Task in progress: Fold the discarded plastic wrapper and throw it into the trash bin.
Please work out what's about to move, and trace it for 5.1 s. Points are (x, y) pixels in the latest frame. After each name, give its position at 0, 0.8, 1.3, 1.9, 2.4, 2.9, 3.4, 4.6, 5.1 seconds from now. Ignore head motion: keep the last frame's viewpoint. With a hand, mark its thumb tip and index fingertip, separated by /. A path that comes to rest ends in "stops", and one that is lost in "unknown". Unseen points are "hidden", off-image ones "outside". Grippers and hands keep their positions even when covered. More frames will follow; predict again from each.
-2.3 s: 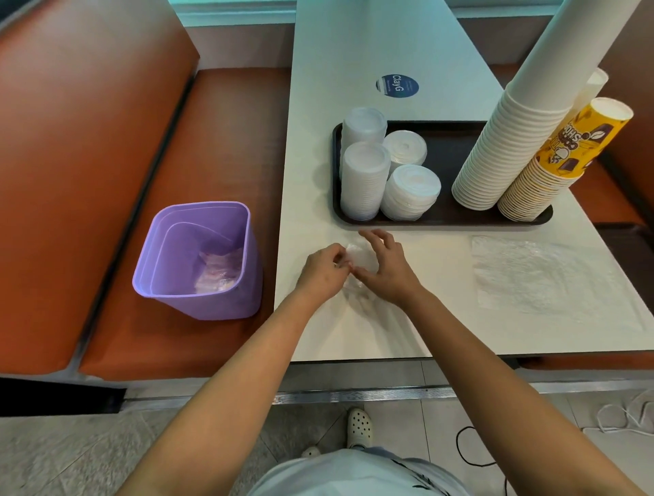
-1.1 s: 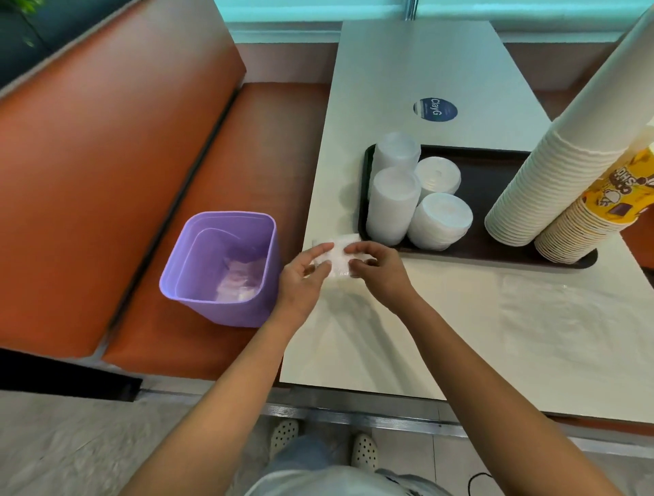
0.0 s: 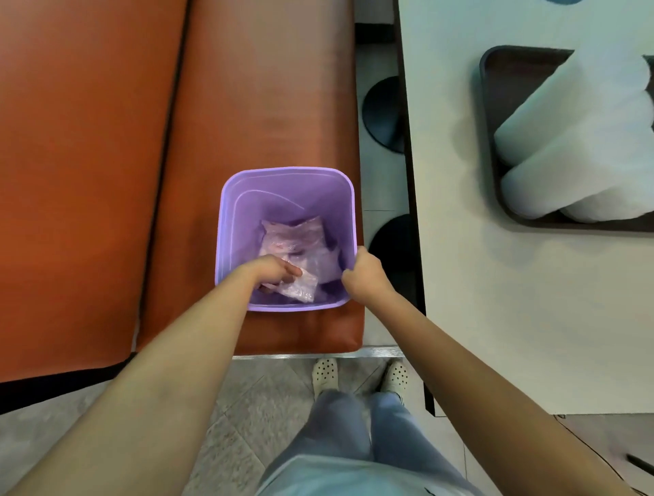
clear plastic wrapper: outside outside outside outside (634, 311) (601, 289) (598, 291) (608, 292) (612, 289)
left hand: (289, 282)/(298, 278) (458, 207)/(457, 198) (637, 297)/(634, 282) outside outside (622, 326)/(627, 326) (622, 302)/(616, 311) outside (650, 353)/(640, 329)
right hand: (354, 274)/(353, 260) (486, 224)/(488, 196) outside outside outside outside outside outside outside/(653, 357)

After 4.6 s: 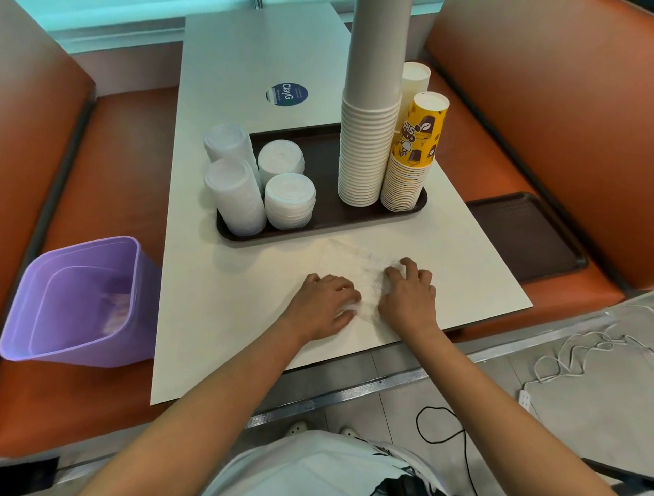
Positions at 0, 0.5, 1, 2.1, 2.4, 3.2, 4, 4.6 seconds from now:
clear plastic wrapper: (363, 278) (350, 273) (338, 271) (331, 268) (324, 270) (332, 268) (336, 259) (334, 257)
left hand: (354, 307)/(358, 296) (321, 306)/(332, 293) (312, 287)/(318, 289) (304, 264)/(301, 259) (307, 262)/(303, 248) (314, 273)/(318, 277) (330, 257)/(330, 246) (328, 265)/(336, 250)
right hand: (394, 297)/(389, 270) (352, 315)/(354, 312) (359, 303)/(356, 291) (360, 260)/(358, 244) (349, 278)/(341, 272) (340, 286)/(345, 282) (332, 273)/(351, 228) (340, 253)/(347, 227)

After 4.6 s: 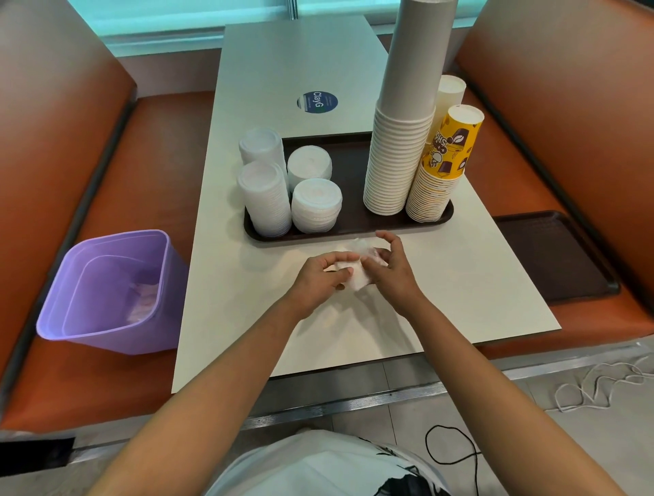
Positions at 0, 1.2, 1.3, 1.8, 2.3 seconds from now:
clear plastic wrapper: (361, 263) (348, 271) (344, 272) (215, 276) (122, 291)
left hand: (351, 271)/(360, 257) (338, 284)/(346, 258) (333, 284)/(343, 260) (211, 291)/(219, 274) (116, 293)/(124, 293)
right hand: (363, 259)/(372, 234) (363, 281)/(359, 262) (358, 282)/(353, 264) (236, 274)/(231, 263) (145, 295)/(173, 273)

